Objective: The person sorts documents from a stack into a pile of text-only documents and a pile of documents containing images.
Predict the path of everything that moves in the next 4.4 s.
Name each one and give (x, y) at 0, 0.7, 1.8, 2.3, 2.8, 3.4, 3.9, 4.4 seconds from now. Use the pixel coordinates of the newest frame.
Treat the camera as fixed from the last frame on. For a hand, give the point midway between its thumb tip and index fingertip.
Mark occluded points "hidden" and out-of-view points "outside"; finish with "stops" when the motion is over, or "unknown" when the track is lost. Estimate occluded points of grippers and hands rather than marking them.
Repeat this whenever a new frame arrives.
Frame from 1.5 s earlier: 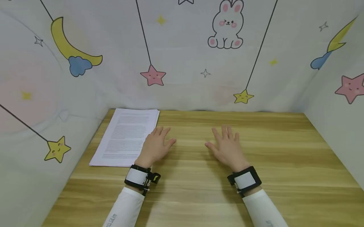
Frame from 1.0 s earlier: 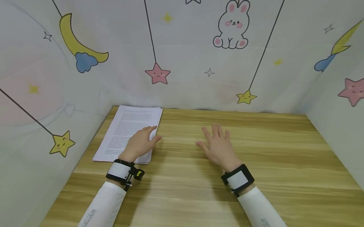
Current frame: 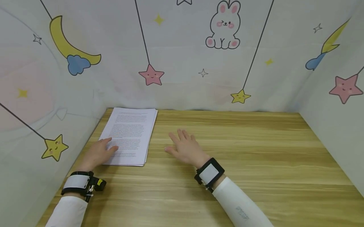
full-page text document: (126, 134) (126, 134) (138, 134) (146, 135) (154, 127) (173, 117) (193, 114) (211, 111)
left hand: (113, 142) (109, 145) (122, 148) (130, 148) (138, 144) (147, 128) (167, 125) (186, 126)
right hand: (164, 140) (140, 153) (155, 135) (158, 138) (165, 135) (188, 129) (207, 126) (226, 123)

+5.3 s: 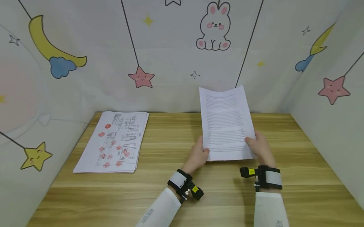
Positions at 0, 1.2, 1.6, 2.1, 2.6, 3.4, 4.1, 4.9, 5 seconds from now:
full-page text document: (226, 125) (237, 138) stops
left hand: (204, 141) (217, 156) (215, 158) (211, 156) (197, 142) (137, 126) (113, 133) (107, 143) (106, 144)
right hand: (243, 133) (255, 147) (254, 148) (254, 143) (237, 134) (195, 126) (157, 137) (134, 155) (132, 157)

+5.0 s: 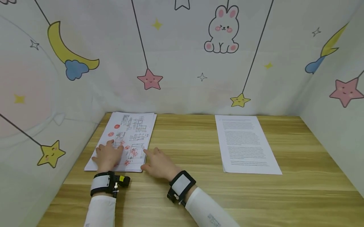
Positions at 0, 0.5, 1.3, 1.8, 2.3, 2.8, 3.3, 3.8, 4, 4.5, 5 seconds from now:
technical drawing with red stamps: (124, 140) (124, 141) (126, 140) (128, 138) (131, 138) (134, 136) (144, 130) (153, 131) (154, 131) (158, 130) (174, 129)
left hand: (115, 143) (110, 146) (112, 145) (112, 144) (112, 143) (114, 140) (114, 133) (132, 134) (132, 134) (136, 133) (150, 132)
right hand: (140, 156) (136, 157) (139, 145) (144, 142) (144, 148) (150, 146) (161, 143) (172, 142) (174, 140) (179, 137) (191, 134)

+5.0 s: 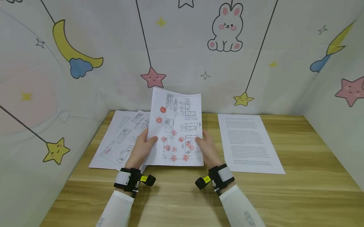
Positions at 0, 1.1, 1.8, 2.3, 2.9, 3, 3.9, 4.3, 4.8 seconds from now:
technical drawing with red stamps: (176, 128) (195, 140) stops
black-and-white technical drawing sheets: (130, 137) (130, 137) (130, 137) (130, 137) (130, 137) (130, 137) (130, 137) (130, 137) (143, 144)
left hand: (153, 130) (174, 140) (174, 145) (174, 145) (164, 138) (160, 136) (124, 140) (116, 141) (115, 141)
right hand: (193, 132) (210, 139) (212, 145) (212, 149) (202, 137) (198, 135) (156, 142) (150, 146) (147, 148)

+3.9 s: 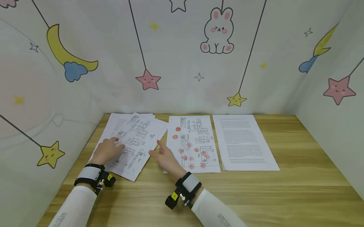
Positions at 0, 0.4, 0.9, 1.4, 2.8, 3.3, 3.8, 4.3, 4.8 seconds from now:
black-and-white technical drawing sheets: (134, 144) (134, 144) (135, 143) (136, 142) (138, 140) (148, 131) (168, 127) (188, 128) (192, 138)
left hand: (119, 142) (112, 143) (111, 143) (109, 144) (115, 145) (124, 138) (145, 134) (166, 134) (172, 141)
right hand: (152, 143) (145, 148) (143, 149) (148, 148) (151, 148) (162, 140) (183, 138) (204, 135) (209, 141)

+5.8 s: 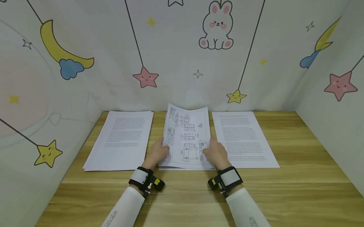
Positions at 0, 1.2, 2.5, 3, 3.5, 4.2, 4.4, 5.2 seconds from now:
partly filled text document: (122, 139) (122, 139) (122, 139) (122, 139) (122, 139) (122, 139) (124, 139) (130, 139)
left hand: (164, 140) (162, 145) (118, 136) (109, 141) (107, 145) (108, 146) (109, 146) (118, 147)
right hand: (203, 145) (202, 144) (156, 135) (142, 144) (136, 147) (137, 145) (138, 145) (140, 152)

